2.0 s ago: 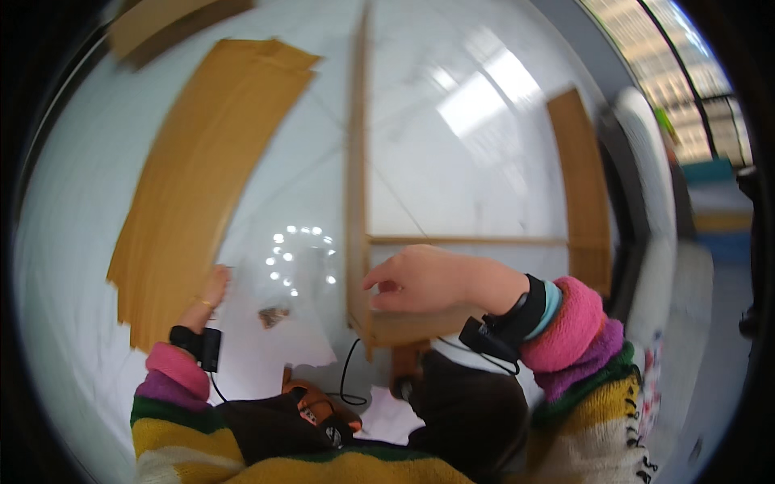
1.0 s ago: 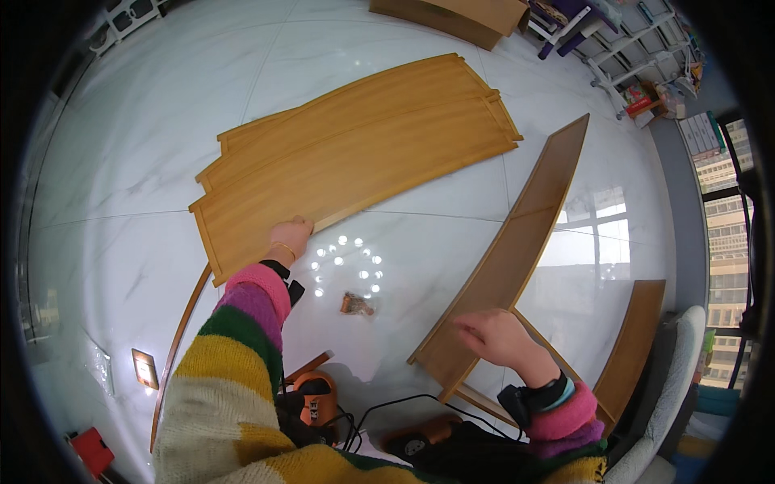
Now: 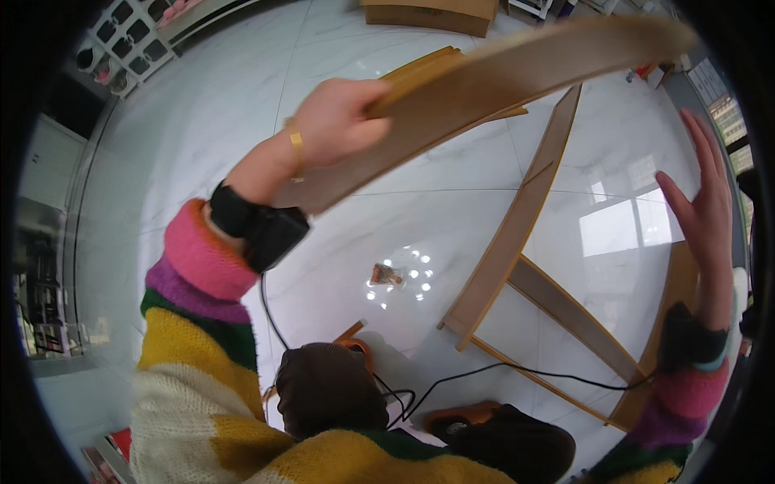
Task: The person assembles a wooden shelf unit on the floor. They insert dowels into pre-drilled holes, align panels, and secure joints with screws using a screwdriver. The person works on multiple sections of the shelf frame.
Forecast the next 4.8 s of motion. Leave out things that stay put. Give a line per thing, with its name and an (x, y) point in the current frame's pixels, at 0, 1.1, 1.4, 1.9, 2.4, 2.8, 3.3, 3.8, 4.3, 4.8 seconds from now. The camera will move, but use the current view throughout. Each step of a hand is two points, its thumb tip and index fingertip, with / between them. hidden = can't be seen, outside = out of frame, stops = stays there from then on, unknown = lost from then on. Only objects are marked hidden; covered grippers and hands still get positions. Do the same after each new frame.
wooden shelf board: (484, 91) (636, 228) (649, 271) (602, 237) (601, 251) (602, 285) (612, 254) (601, 273) (580, 273) (553, 266)
left hand: (379, 120)/(380, 107) (450, 308)/(442, 293) (500, 283)/(499, 270) (479, 316)/(478, 312) (524, 296)/(512, 286) (519, 230)/(514, 228) (508, 222)/(509, 220) (501, 238)/(500, 218) (498, 244)/(499, 222) (505, 229)/(497, 220)
right hand: (664, 169)/(675, 114) (674, 299)/(681, 299) (671, 306)/(680, 311) (644, 308)/(650, 308) (645, 334)/(647, 335) (642, 354)/(646, 354) (666, 341)/(672, 342) (656, 343)/(659, 343) (636, 324)/(641, 325) (615, 309)/(618, 308)

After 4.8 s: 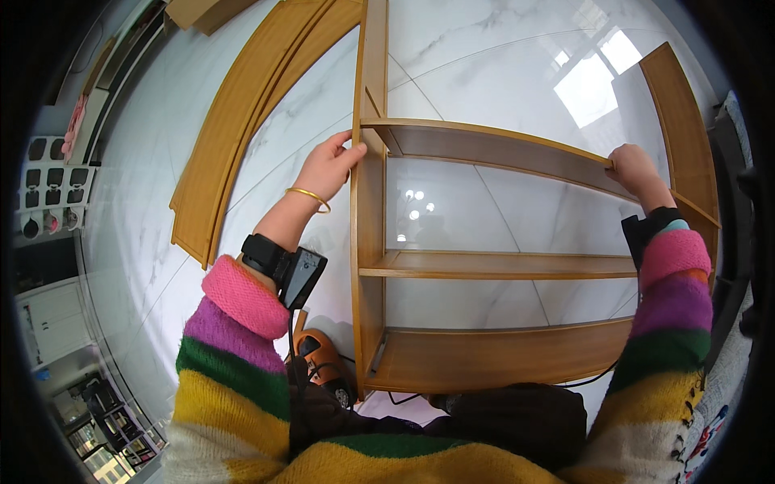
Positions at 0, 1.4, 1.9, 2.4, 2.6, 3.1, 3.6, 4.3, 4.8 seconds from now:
wooden shelf board: (503, 149) (499, 163) (551, 191) (564, 195) (564, 191) (563, 187) (487, 201) stops
left hand: (364, 144)/(363, 138) (357, 131)/(358, 144) (303, 150)/(313, 150) (316, 162)/(326, 159) (314, 164)/(326, 160) (319, 164)/(330, 154) (275, 209)/(274, 195) (311, 324)/(308, 326) (303, 368)/(299, 371)
right hand: (613, 172)/(619, 170) (614, 190)/(620, 188) (580, 192)/(587, 189) (590, 193)/(591, 190) (590, 187)/(590, 184) (592, 186)/(592, 173) (605, 169)/(602, 132) (377, 223)/(369, 209) (411, 204)/(404, 182)

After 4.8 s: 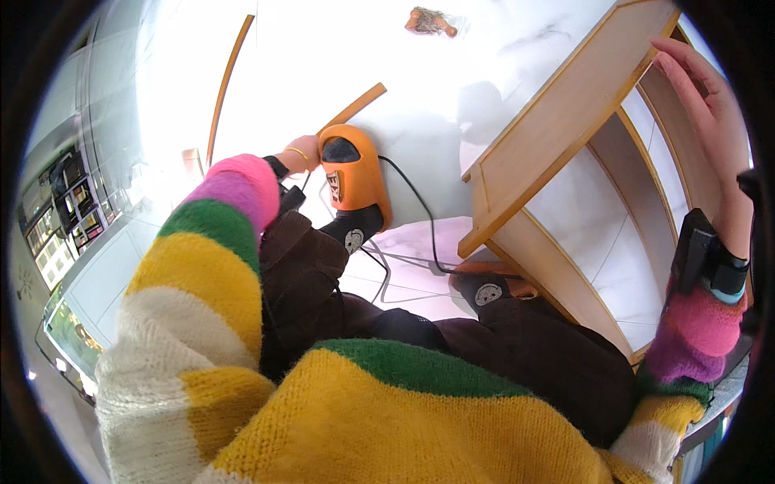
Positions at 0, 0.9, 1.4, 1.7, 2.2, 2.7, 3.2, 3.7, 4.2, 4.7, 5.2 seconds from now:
small clear plastic bag of screws: (431, 23) (431, 23) (436, 22) (440, 31) outside outside outside outside outside outside outside

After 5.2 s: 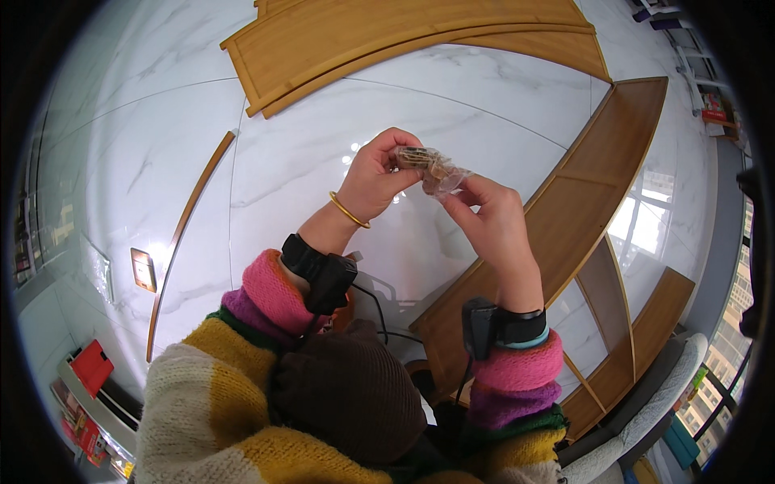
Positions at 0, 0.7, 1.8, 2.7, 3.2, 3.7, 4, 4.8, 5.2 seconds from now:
small clear plastic bag of screws: (430, 168) (430, 165) (365, 157) stops
brass-colored screw: hidden hidden (531, 239) (581, 213) stops
left hand: (424, 172)/(421, 148) (414, 167)/(414, 145) (519, 231)/(523, 235) (580, 208)/(574, 207) (582, 212)/(580, 210) stops
right hand: (448, 193)/(449, 183) (457, 179)/(458, 178) (545, 253)/(539, 250) (592, 234)/(593, 224) (589, 238)/(591, 230) (585, 235)/(586, 233) (584, 237)/(585, 230) (585, 237)/(588, 224) (586, 237)/(588, 222)

